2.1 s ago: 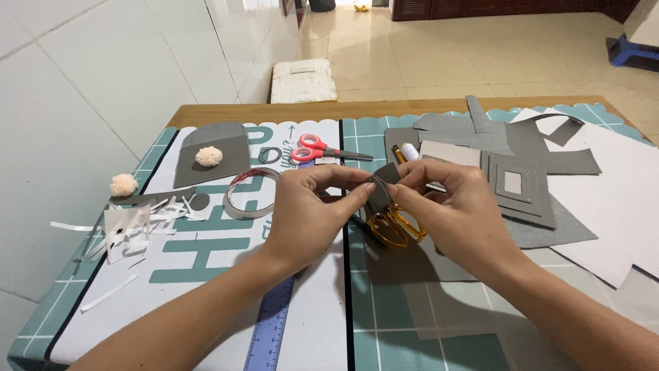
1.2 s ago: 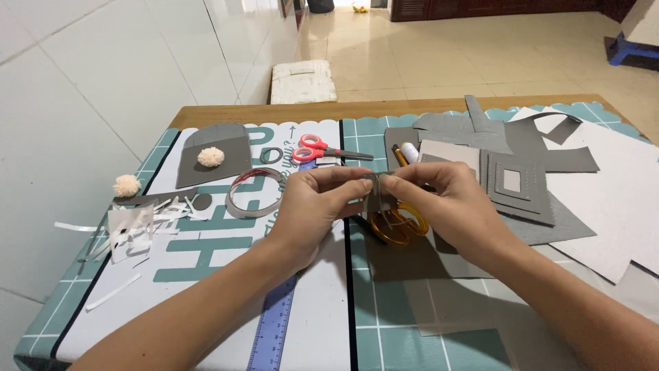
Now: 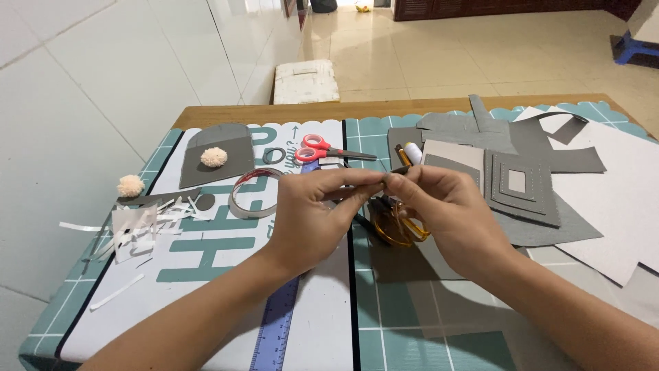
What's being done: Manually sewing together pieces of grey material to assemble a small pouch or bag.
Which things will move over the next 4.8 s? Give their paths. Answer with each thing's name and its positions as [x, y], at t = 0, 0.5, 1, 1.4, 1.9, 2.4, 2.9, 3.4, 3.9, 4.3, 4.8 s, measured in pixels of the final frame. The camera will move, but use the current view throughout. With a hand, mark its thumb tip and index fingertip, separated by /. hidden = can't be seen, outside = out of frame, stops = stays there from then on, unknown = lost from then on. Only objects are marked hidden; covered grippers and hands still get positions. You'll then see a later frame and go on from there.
small grey fabric square: [377, 191] [383, 196] [395, 214] [392, 213] [388, 204] [384, 201] [377, 190] stops
sewing needle with white thread: [384, 181] [391, 181] [495, 119] [504, 111] [430, 139] [400, 165] [401, 173] [389, 178] stops
left hand: [378, 188]/[384, 168] [378, 192]/[385, 187] [385, 204]/[387, 201] [384, 203]/[387, 200] [382, 190]/[375, 172] [382, 190]/[386, 180] [373, 173]/[390, 180] [371, 172]/[380, 165] [378, 181]/[380, 167] stops
right hand: [390, 177]/[391, 204] [397, 176]/[406, 196] [497, 114]/[510, 130] [506, 122]/[493, 101] [430, 140]/[426, 147] [404, 165]/[400, 192] [404, 172]/[410, 198] [397, 185]/[400, 208] stops

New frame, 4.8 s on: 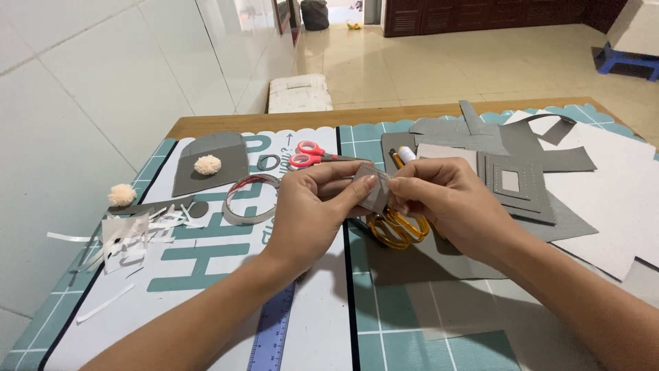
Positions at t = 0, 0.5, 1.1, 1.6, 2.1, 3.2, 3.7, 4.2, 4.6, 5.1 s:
small grey fabric square: [373, 189] [374, 189] [376, 185] [358, 167] [369, 186] [387, 210] [399, 227] [372, 188] [378, 179] [376, 187]
sewing needle with white thread: [383, 177] [383, 179] [382, 175] [375, 166] [378, 170] [470, 117] [445, 125] [394, 162] [393, 161] [380, 177]
left hand: [374, 181]/[375, 166] [373, 184]/[376, 174] [367, 186]/[372, 172] [359, 172]/[366, 165] [366, 178]/[374, 172] [385, 198]/[395, 199] [396, 212]/[407, 211] [373, 183]/[370, 170] [380, 185]/[392, 196] [367, 177]/[369, 169]
right hand: [389, 181]/[393, 205] [388, 182]/[394, 207] [386, 180]/[379, 198] [385, 176]/[371, 197] [381, 182]/[373, 193] [471, 123]/[472, 117] [449, 129]/[448, 133] [394, 170]/[399, 185] [397, 167]/[400, 183] [386, 179]/[396, 199]

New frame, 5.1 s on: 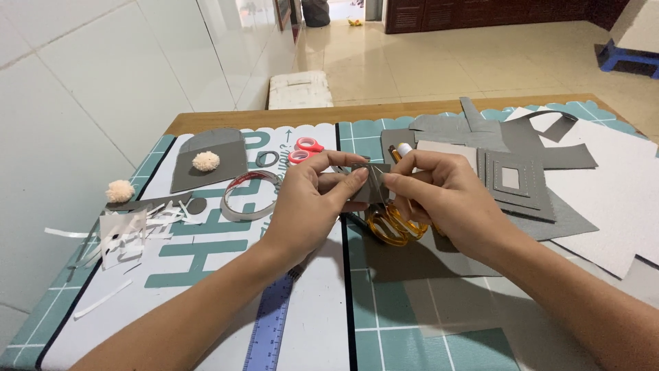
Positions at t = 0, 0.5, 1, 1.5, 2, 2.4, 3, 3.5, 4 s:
small grey fabric square: [375, 183] [373, 183] [373, 186] [377, 187] [369, 178] [375, 181] [390, 198] [383, 201] [374, 189]
sewing needle with white thread: [379, 173] [378, 173] [378, 176] [379, 179] [370, 174] [379, 171] [398, 168] [498, 106] [505, 87]
left hand: [365, 173]/[368, 165] [367, 175]/[368, 166] [370, 182]/[373, 175] [369, 188]/[378, 180] [356, 172]/[367, 163] [363, 179]/[377, 170] [377, 192]/[388, 187] [378, 190]/[381, 188] [368, 175]/[378, 168]
right hand: [385, 175]/[395, 195] [385, 175]/[397, 197] [384, 178]/[396, 200] [384, 180]/[387, 197] [387, 186]/[378, 198] [394, 169]/[382, 183] [402, 153]/[386, 173] [496, 113]/[497, 114] [504, 101]/[496, 97]

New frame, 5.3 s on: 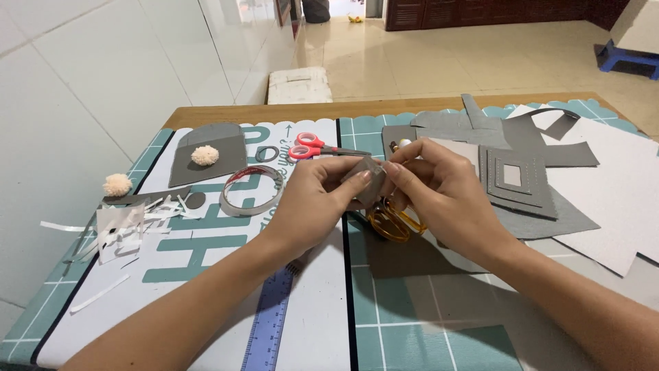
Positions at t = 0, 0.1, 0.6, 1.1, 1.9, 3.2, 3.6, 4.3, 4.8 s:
small grey fabric square: [368, 181] [368, 180] [366, 178] [367, 179] [370, 181] [355, 169] [370, 179] [388, 193] [389, 204]
sewing needle with white thread: [382, 163] [381, 165] [376, 168] [375, 168] [379, 174] [374, 167] [381, 168] [403, 165] [482, 114]
left hand: [369, 175]/[384, 166] [370, 175]/[376, 165] [368, 172]/[363, 165] [368, 173]/[362, 167] [370, 178]/[366, 171] [361, 172]/[366, 164] [363, 175]/[378, 167] [380, 190]/[393, 182] [388, 193]/[398, 184]
right hand: [387, 168]/[390, 176] [387, 169]/[386, 184] [385, 174]/[376, 185] [386, 177]/[374, 186] [383, 178]/[372, 190] [379, 174]/[373, 199] [386, 172]/[378, 192] [405, 148]/[394, 169] [489, 116]/[481, 112]

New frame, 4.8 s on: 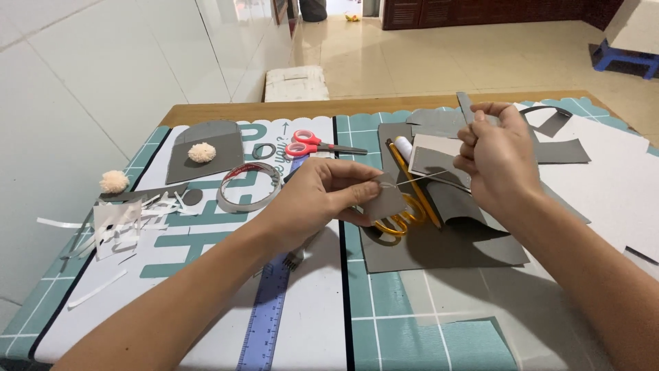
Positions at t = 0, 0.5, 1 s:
small grey fabric square: [385, 200] [389, 203] [379, 186]
sewing needle with white thread: [476, 111] [487, 93] [425, 114]
left hand: [384, 189]/[393, 180] [380, 192]/[397, 181] [376, 180]/[387, 155]
right hand: [482, 114]/[476, 110] [492, 88]/[494, 104] [423, 119]/[424, 127]

